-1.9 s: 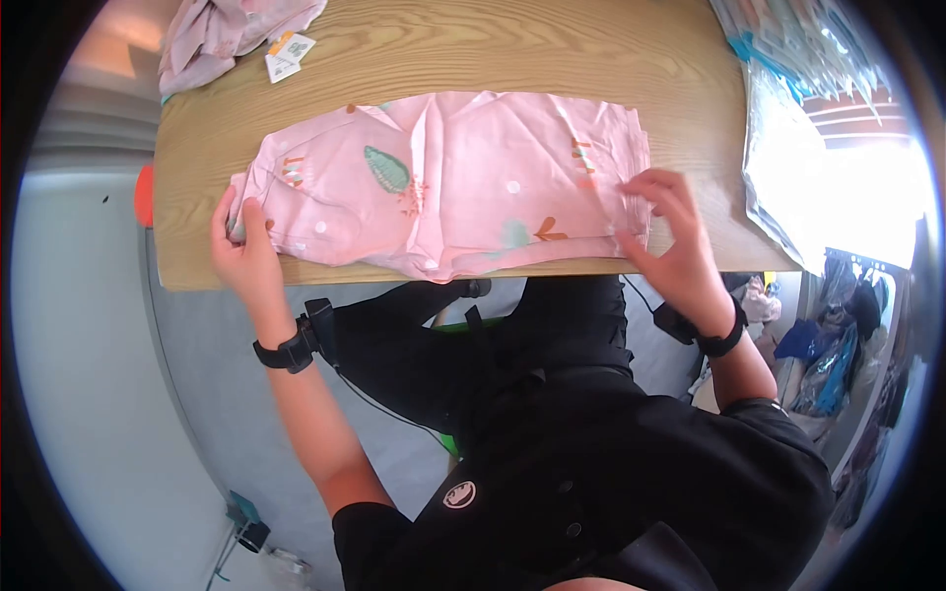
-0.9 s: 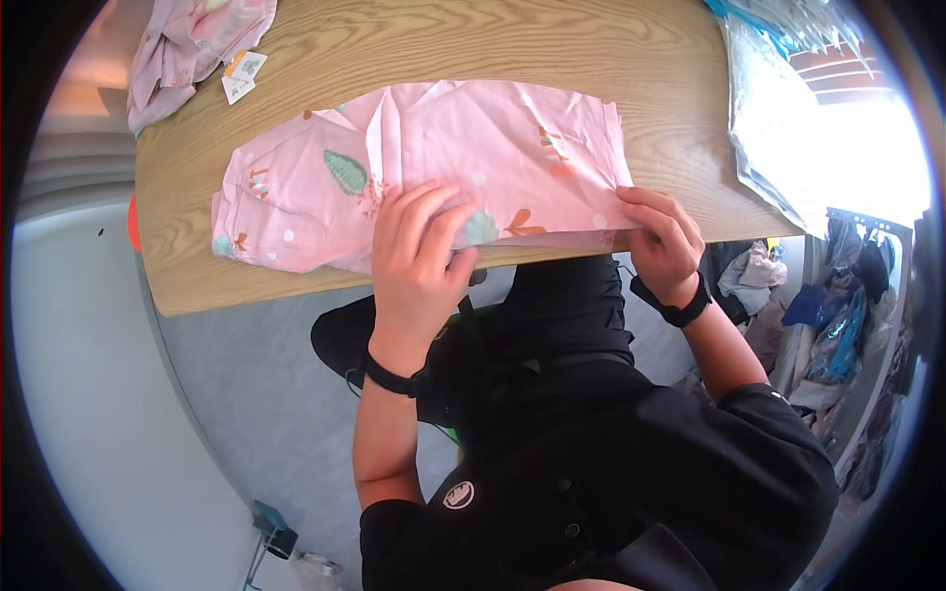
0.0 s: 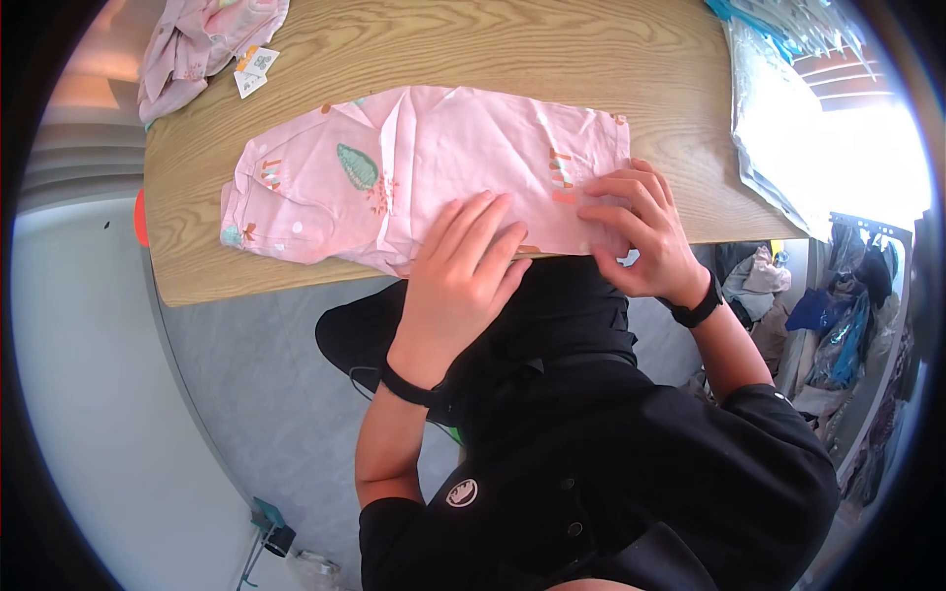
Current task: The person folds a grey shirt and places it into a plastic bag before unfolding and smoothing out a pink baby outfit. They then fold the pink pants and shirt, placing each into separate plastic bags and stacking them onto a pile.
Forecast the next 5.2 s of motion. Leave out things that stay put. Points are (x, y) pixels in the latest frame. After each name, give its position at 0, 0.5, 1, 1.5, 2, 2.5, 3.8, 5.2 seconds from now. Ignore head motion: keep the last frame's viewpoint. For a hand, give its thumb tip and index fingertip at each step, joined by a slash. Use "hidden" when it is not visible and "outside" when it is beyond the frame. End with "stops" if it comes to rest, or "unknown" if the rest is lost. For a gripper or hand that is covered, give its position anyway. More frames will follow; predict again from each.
pink patterned baby pants: (429, 174) (430, 176) (412, 194) (237, 263) (253, 240) (247, 259) (238, 222) (432, 450)
left hand: (519, 262)/(520, 228) (535, 266)/(544, 220) (549, 273)/(560, 233) (265, 234)/(250, 212) (311, 237)/(272, 219) (248, 240)/(212, 242) (237, 219)/(209, 210) (251, 230)/(248, 230)
right hand: (608, 242)/(595, 213) (623, 191)/(625, 132) (628, 216)/(589, 169) (626, 193)/(623, 153) (571, 213)/(571, 178) (379, 152)/(408, 149) (441, 121)/(433, 120) (743, 152)/(751, 131)

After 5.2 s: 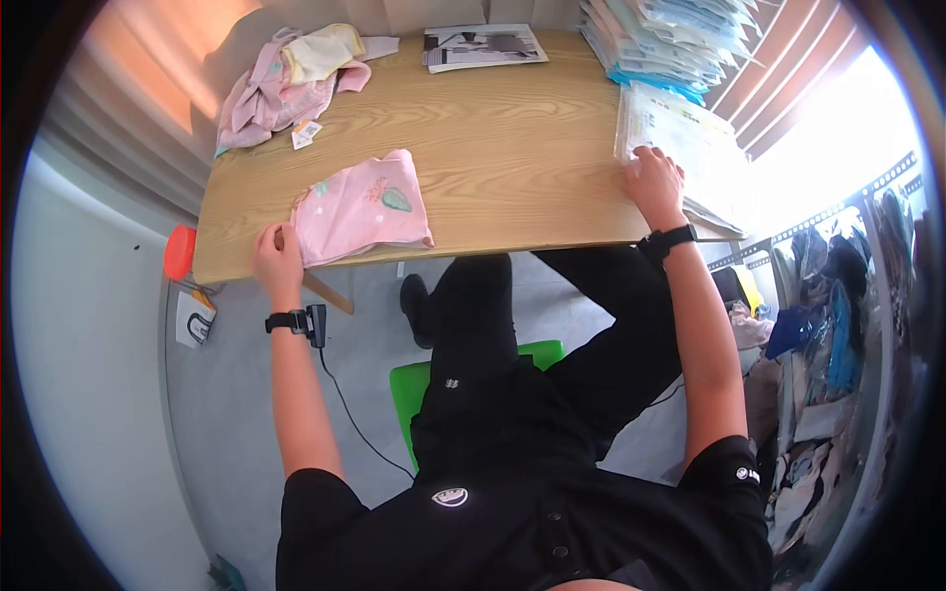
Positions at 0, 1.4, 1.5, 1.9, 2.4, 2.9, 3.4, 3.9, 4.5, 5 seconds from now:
pink patterned baby pants: (362, 210) (270, 198) stops
pink patterned baby shirt: (266, 98) (266, 98) (266, 98) (265, 90) (299, 56) (491, 197) (497, 200) (506, 201) (498, 210) (500, 195)
white and orange paper tags: (306, 134) (306, 134) (306, 134) (306, 134) (275, 114) (537, 292) hidden hidden hidden hidden
left hand: (289, 226)/(285, 230) (248, 235)/(242, 218) (254, 195)/(246, 182) (259, 127)/(255, 117) (358, 66)/(344, 23) (521, 323)/(546, 295) (458, 280)/(464, 254) (442, 272)/(450, 244) (434, 331)/(420, 292) (468, 279)/(455, 262)
right hand: (633, 170)/(637, 153) (568, 181)/(563, 164) (565, 181)/(561, 165) (566, 182)/(562, 167) (564, 183)/(563, 162) (535, 188)/(537, 165) (531, 195)/(534, 180) (556, 175)/(560, 164) (550, 177)/(555, 169) (536, 189)/(541, 185)

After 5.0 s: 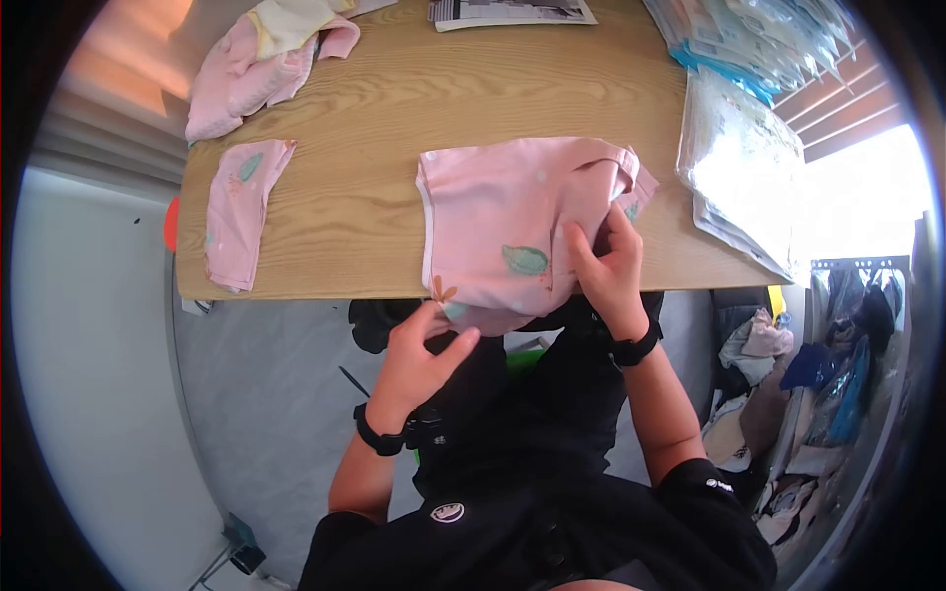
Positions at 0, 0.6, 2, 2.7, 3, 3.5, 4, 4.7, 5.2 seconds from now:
pink patterned baby shirt: (520, 225) (479, 319) (393, 218) (332, 239) (421, 277) (468, 308) (487, 354) (533, 355) (495, 348)
left hand: (472, 336)/(457, 305) (407, 348)/(428, 346) (166, 148)/(175, 145) (179, 88)/(193, 84) (348, 43)/(369, 25) (536, 175)/(545, 185) (541, 282)/(513, 206) (485, 368)/(482, 362) (354, 339)/(375, 327)
right hand: (571, 225)/(578, 217) (550, 484)/(526, 449) (673, 165)/(679, 176) (630, 305)/(623, 317) (526, 309)/(447, 288) (486, 368)/(448, 353) (545, 291)/(534, 262) (650, 315)/(649, 313) (630, 341)/(671, 337)

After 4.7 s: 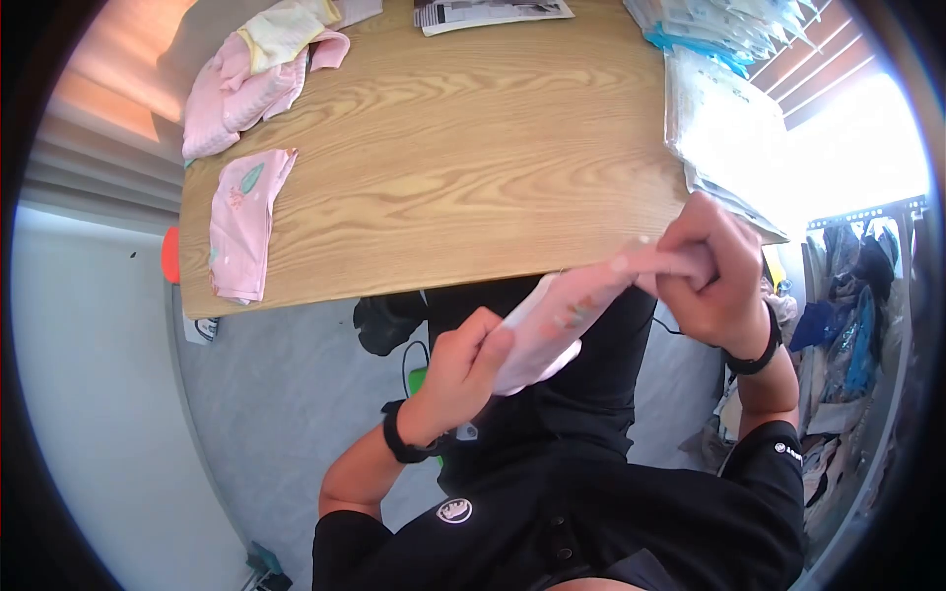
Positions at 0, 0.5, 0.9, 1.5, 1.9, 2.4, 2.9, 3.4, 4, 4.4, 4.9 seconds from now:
pink patterned baby shirt: (562, 313) (528, 306) (517, 302) (528, 339) (492, 194) (484, 182) (477, 167) (495, 175) (493, 161) (488, 145) (488, 139)
left hand: (513, 340)/(507, 337) (380, 324)/(401, 307) (344, 331)/(346, 318) (311, 398)/(301, 395) (292, 102)/(281, 103) (387, 255)/(350, 212) (408, 236)/(377, 183) (453, 167)/(425, 115) (418, 127)/(408, 82) (337, 75)/(352, 56) (304, 80)/(320, 68)
right hand: (666, 260)/(666, 252) (651, 290)/(688, 277) (649, 291)/(692, 284) (739, 291)/(779, 271) (635, 54)/(629, 27) (599, 252)/(592, 199) (569, 212)/(558, 145) (517, 133)/(514, 81) (520, 88)/(519, 52) (587, 28)/(585, 23) (571, 13)/(575, 9)

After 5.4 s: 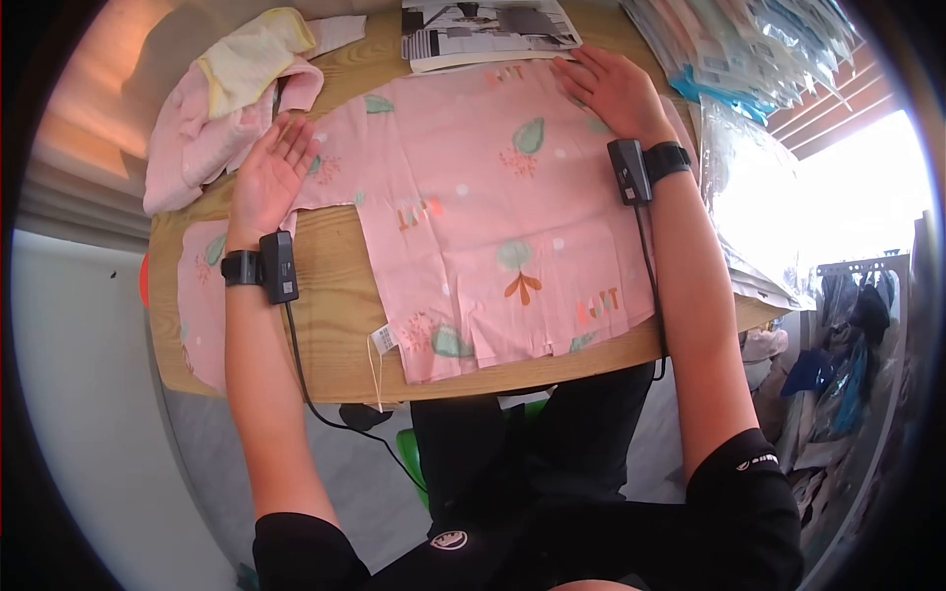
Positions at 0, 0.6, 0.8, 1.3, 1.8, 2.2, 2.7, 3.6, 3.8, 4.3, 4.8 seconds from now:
right hand: (605, 55)/(574, 48) (604, 48)/(575, 44) (605, 47)/(576, 43) (629, 48)/(603, 38) (606, 45)/(575, 44) (607, 44)/(584, 32) (613, 44)/(587, 31) (607, 45)/(591, 40) (605, 45)/(588, 41) (607, 41)/(579, 34) (645, 44)/(593, 14)

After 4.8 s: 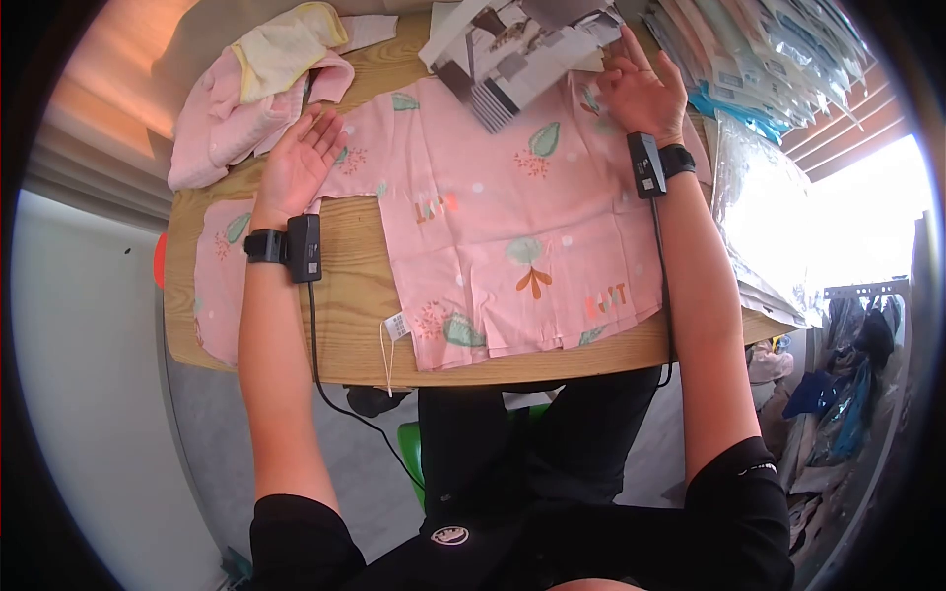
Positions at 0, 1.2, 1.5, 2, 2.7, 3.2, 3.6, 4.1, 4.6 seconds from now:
pink patterned baby shirt: (504, 216) (539, 275) (536, 347) (564, 415) (533, 463) (513, 544) stops
card printed with a room photo: (517, 52) (496, 175) (507, 268) (507, 268) (492, 275) (480, 279) (493, 270) (514, 293) (510, 297)
left hand: (303, 121)/(320, 108) (467, 332)/(441, 256) (435, 390)/(424, 317) (440, 346)/(407, 285) (460, 355)/(408, 295) (460, 352)/(400, 293) (457, 351)/(403, 295) (459, 365)/(426, 304) (458, 359)/(429, 303)
right hand: (662, 58)/(615, 27) (602, 184)/(589, 142) (594, 341)/(585, 286) (621, 375)/(627, 330) (597, 353)/(570, 294) (606, 345)/(573, 296) (534, 349)/(519, 317) (577, 367)/(598, 302) (570, 374)/(590, 315)

